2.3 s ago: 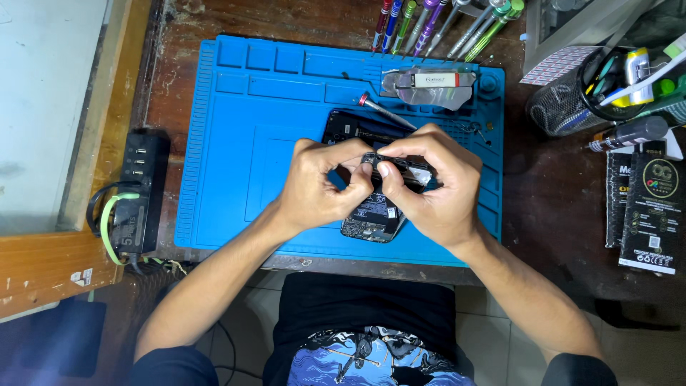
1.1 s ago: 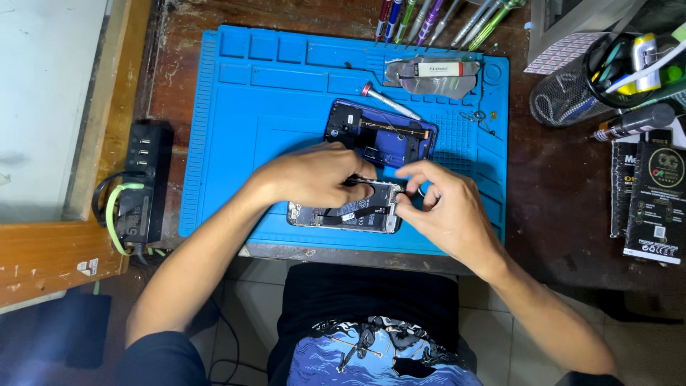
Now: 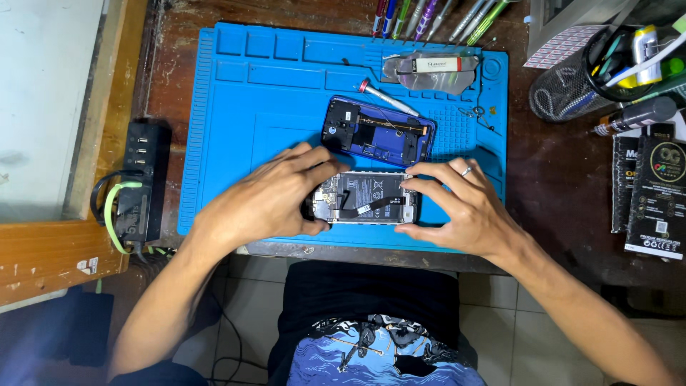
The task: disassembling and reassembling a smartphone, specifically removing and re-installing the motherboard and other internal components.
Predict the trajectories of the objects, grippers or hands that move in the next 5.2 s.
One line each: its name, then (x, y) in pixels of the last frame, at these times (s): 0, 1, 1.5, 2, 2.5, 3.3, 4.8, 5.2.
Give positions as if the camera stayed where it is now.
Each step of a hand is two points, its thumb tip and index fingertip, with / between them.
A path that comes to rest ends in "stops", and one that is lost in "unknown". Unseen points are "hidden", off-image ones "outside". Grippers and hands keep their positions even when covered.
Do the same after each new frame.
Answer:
silver screwdriver with red cap: (393, 102) (393, 102) (393, 102) (393, 102) (393, 102) (393, 102) (478, 113) (494, 104)
left hand: (322, 229)/(338, 174) (324, 228)/(333, 166) (339, 110)/(343, 97) (370, 114)/(375, 94) (371, 107)/(369, 107) (361, 108)/(362, 101) (376, 125)/(377, 127) (412, 130)/(415, 133)
right hand: (400, 220)/(404, 185) (397, 216)/(407, 185) (377, 117)/(382, 112) (387, 109)/(388, 111) (383, 112)/(383, 114) (455, 56)/(451, 49) (472, 118)/(497, 79) (462, 120)/(543, 60)

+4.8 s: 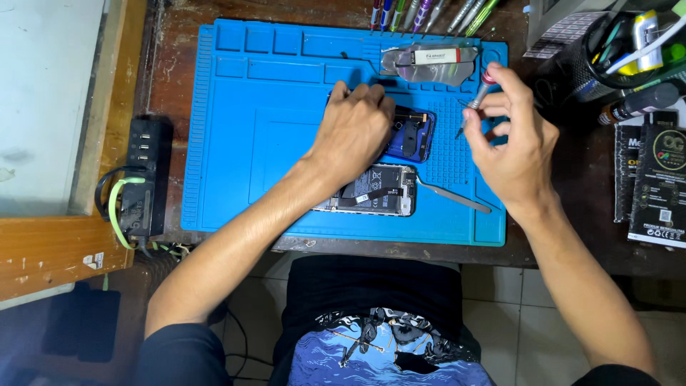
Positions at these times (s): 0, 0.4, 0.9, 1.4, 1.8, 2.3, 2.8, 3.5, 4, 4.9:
silver screwdriver with red cap: (475, 103) (490, 93) (482, 74) (475, 77) (484, 75) (446, 152) (438, 156) (424, 168) stops
left hand: (375, 118)/(376, 120) (410, 122)/(412, 124) (396, 112)/(404, 124) (396, 110)/(404, 124) (396, 106)/(408, 113) (397, 166)/(400, 158) (391, 171)/(396, 158) stops
right hand: (470, 109)/(494, 68) (459, 110)/(538, 47) (440, 83)/(568, 36) (433, 81)/(556, 45) (441, 83)/(562, 38) (425, 172)/(480, 122) (421, 173)/(471, 124) (417, 173)/(437, 148) (420, 173)/(442, 148) (421, 173)/(443, 145)

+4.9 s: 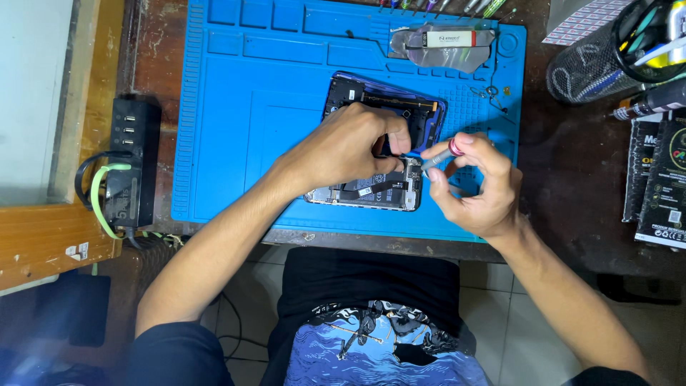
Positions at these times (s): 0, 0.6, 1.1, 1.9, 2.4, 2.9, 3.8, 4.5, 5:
silver screwdriver with red cap: (437, 159) (437, 160) (438, 162) (438, 160) (435, 162) (435, 161) (434, 161) (459, 56) (426, 82)
left hand: (397, 165)/(402, 148) (396, 165)/(404, 147) (397, 165)/(402, 147) (395, 166)/(400, 149) (396, 166)/(400, 151) (395, 166)/(399, 151) (395, 167)/(401, 150) (406, 158)/(403, 154) (354, 86)/(352, 90)
right hand: (430, 166)/(457, 138) (431, 168)/(457, 141) (433, 169)/(461, 142) (431, 167)/(459, 143) (430, 167)/(453, 143) (427, 169)/(453, 142) (429, 168)/(457, 141) (460, 85)/(477, 27) (438, 92)/(433, 76)

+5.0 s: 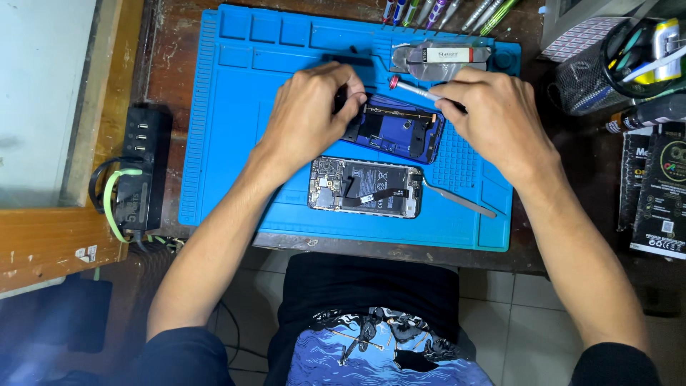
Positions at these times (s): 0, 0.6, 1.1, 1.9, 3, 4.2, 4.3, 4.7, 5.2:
left hand: (358, 97)/(356, 101) (358, 87)/(355, 93) (368, 92)/(364, 94) (404, 158)/(408, 163) (412, 178)/(415, 180) stops
right hand: (438, 104)/(433, 88) (428, 128)/(427, 119) (431, 116)/(435, 119) (419, 152)/(422, 164) (419, 180)/(420, 183) (424, 188)/(424, 193) stops

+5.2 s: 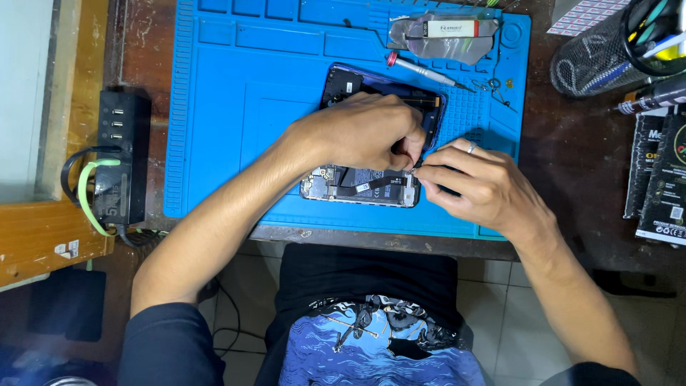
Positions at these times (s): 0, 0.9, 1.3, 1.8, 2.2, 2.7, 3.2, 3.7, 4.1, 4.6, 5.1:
opened smartphone body with battery: (360, 181) (360, 181) (360, 181) (360, 181) (360, 181) (360, 181) (361, 183) (378, 161) (396, 130) (399, 136) (397, 139)
left hand: (406, 167)/(408, 165) (405, 165)/(409, 165) (402, 167)/(410, 169) (399, 168)/(406, 171) (415, 153)/(421, 155) (401, 141)/(405, 145) (387, 165)/(385, 164) (388, 136)/(397, 134) (406, 98)/(406, 89) (408, 104)/(409, 97) (404, 95)/(404, 51)
right hand: (420, 173)/(418, 180) (420, 176)/(419, 182) (419, 173)/(417, 178) (427, 170)/(420, 174) (430, 169)/(430, 156) (424, 183)/(436, 179) (400, 208)/(424, 186) (427, 172)/(437, 146) (435, 107)/(439, 79) (421, 100)/(425, 92) (429, 101)/(435, 100)

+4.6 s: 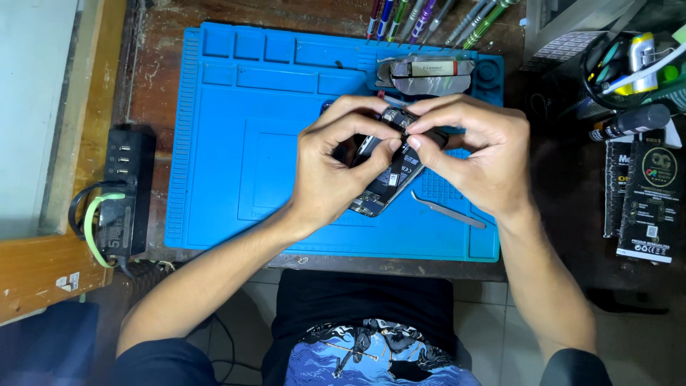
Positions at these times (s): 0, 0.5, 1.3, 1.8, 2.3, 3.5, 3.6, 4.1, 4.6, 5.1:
left hand: (397, 139)/(397, 134) (393, 132)/(392, 94) (396, 136)/(398, 113) (397, 137)/(395, 113) (399, 141)/(396, 119) (400, 146)/(397, 127) (399, 146)/(399, 126) (404, 155)/(402, 139) (406, 160)/(405, 144) (403, 160)/(402, 150)
right hand: (409, 135)/(412, 128) (416, 136)/(421, 135) (413, 132)/(412, 134) (412, 130)/(407, 133) (411, 140)/(425, 120) (409, 144)/(424, 127) (410, 144)/(424, 127) (413, 151)/(426, 134) (413, 158)/(428, 139) (413, 165)/(430, 148)

